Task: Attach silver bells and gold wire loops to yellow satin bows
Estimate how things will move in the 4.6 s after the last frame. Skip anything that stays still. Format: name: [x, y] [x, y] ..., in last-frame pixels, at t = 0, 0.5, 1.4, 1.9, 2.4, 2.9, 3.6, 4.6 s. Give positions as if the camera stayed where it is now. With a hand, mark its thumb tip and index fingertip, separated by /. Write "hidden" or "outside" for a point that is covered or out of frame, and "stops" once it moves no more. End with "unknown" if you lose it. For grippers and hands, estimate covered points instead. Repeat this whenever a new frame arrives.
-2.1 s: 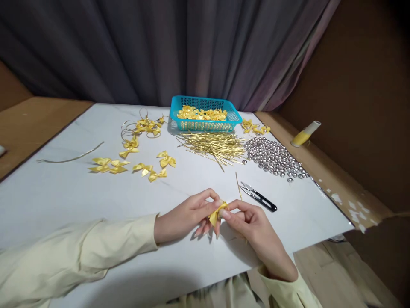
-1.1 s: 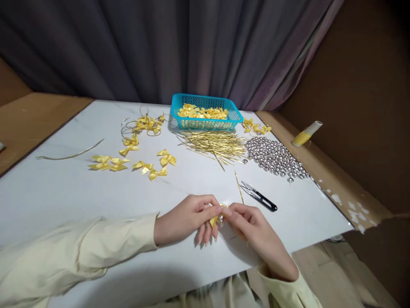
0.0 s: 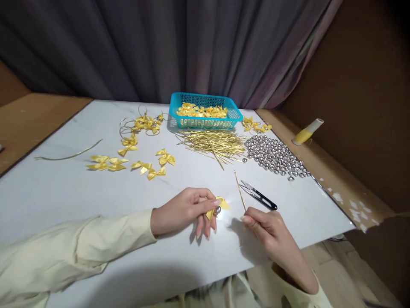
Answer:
yellow satin bow with silver bell: [217, 208] [218, 210] [217, 210] [219, 207] [217, 207] [216, 213] [215, 208] [221, 226]
left hand: [225, 202]/[217, 212] [228, 204]/[219, 214] [226, 205]/[217, 215] [224, 200]/[223, 206] [222, 199]/[219, 207] [219, 203]/[216, 212] [222, 198]/[215, 206] [215, 211]/[222, 224]
right hand: [243, 215]/[256, 235] [258, 196]/[261, 218] [247, 202]/[256, 221] [246, 198]/[256, 218] [244, 199]/[256, 216] [242, 201]/[255, 218] [247, 198]/[255, 217] [257, 195]/[264, 217]

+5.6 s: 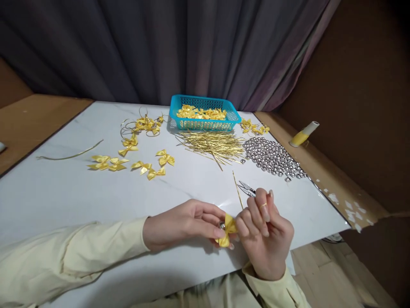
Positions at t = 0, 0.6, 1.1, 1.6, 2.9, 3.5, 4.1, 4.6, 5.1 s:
yellow satin bow with silver bell: [226, 230] [223, 213] [222, 212] [228, 198] [226, 208] [222, 209] [223, 209] [220, 207] [217, 194]
left hand: [228, 236]/[236, 230] [226, 222]/[220, 209] [228, 215]/[221, 209] [217, 198]/[217, 185] [222, 196]/[222, 210] [222, 199]/[220, 218] [225, 210]/[215, 224] [220, 200]/[215, 219] [215, 188]/[214, 196]
right hand: [267, 194]/[268, 220] [270, 202]/[268, 224] [260, 203]/[253, 218] [241, 214]/[232, 222] [231, 211]/[231, 202] [225, 221]/[227, 202] [224, 224]/[228, 202] [207, 231]/[209, 199] [215, 203]/[214, 208]

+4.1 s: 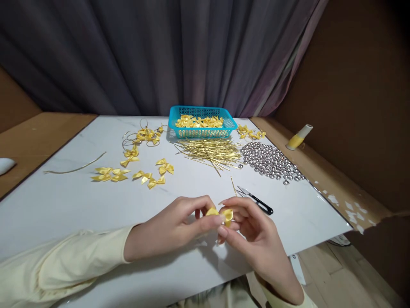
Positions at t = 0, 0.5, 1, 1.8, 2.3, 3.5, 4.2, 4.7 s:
yellow satin bow with silver bell: [220, 216] [218, 214] [215, 201] [214, 205] [214, 208] [216, 217] stops
left hand: [222, 216]/[214, 231] [217, 206]/[213, 225] [213, 195]/[212, 203] [215, 199]/[213, 206] [217, 201]/[214, 208] [215, 206]/[215, 215] [215, 208]/[214, 221] [215, 207]/[213, 219]
right hand: [222, 230]/[225, 208] [206, 238]/[208, 206] [213, 210]/[212, 215] [217, 215]/[213, 211] [212, 218]/[213, 234] [216, 220]/[222, 232] [212, 228]/[225, 238] [215, 227]/[222, 237]

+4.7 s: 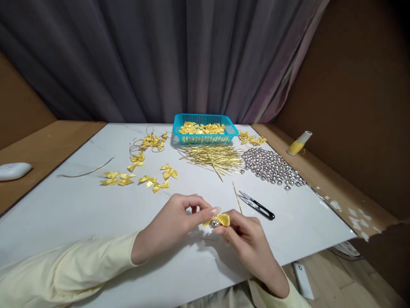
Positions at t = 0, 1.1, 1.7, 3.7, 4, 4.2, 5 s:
yellow satin bow with silver bell: [217, 221] [212, 225] [213, 230] hidden hidden hidden [190, 200]
left hand: [218, 209]/[215, 222] [178, 235]/[189, 212] [165, 254]/[183, 222] unknown
right hand: [218, 229]/[224, 239] [212, 221]/[211, 224] [210, 231]/[210, 231] unknown

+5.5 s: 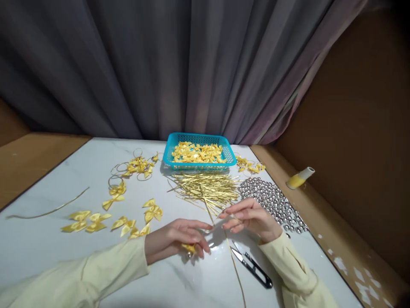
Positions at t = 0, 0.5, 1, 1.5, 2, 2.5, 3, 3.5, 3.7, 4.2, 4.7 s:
yellow satin bow with silver bell: [189, 250] [187, 237] stops
black thread snips: [252, 266] [252, 266] [257, 248] [250, 243] stops
long gold wire: [238, 275] [238, 275] [238, 275] [226, 239] [175, 224] [125, 209] [37, 222] stops
thin gold strand: hidden hidden hidden hidden hidden hidden hidden hidden [201, 191] [213, 177] [230, 187]
left hand: [201, 242]/[214, 231] [198, 224]/[201, 228] [195, 221]/[203, 215] [186, 213]/[188, 217] [188, 273]/[176, 287] [198, 285]/[189, 281] [189, 283]/[180, 289] [188, 279]/[176, 284] [186, 272]/[172, 284] [221, 190]/[220, 167] [228, 192]/[237, 195]
right hand: [236, 219]/[225, 214] [228, 212]/[221, 211] [265, 257]/[255, 246] [246, 268]/[229, 243] [189, 201]/[178, 194] [99, 202]/[100, 201] [140, 188]/[144, 190] [204, 198]/[199, 202] [199, 188]/[200, 193] [221, 183]/[214, 183] [231, 205]/[219, 208]

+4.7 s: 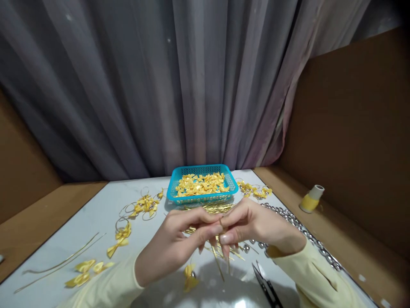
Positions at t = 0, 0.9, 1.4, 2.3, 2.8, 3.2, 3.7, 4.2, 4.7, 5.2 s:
thin gold strand: [220, 222] [209, 213] [212, 192] [217, 207] [214, 210] [215, 213] [209, 207] [209, 205] [211, 202] [212, 205]
left hand: [218, 228]/[227, 231] [210, 222]/[228, 214] [207, 195]/[208, 204] [216, 213]/[215, 229] [214, 218]/[209, 235] [215, 220]/[208, 242] [209, 209]/[208, 222] [211, 203]/[201, 223] [210, 199]/[205, 221] [211, 208]/[212, 208]
right hand: [221, 242]/[209, 247] [221, 194]/[213, 191] [222, 193]/[217, 195] [225, 210]/[214, 197] [222, 215]/[211, 202] [220, 216]/[209, 202] [218, 216]/[207, 202] [219, 216]/[210, 203] [221, 214]/[212, 205] [222, 211]/[212, 204]

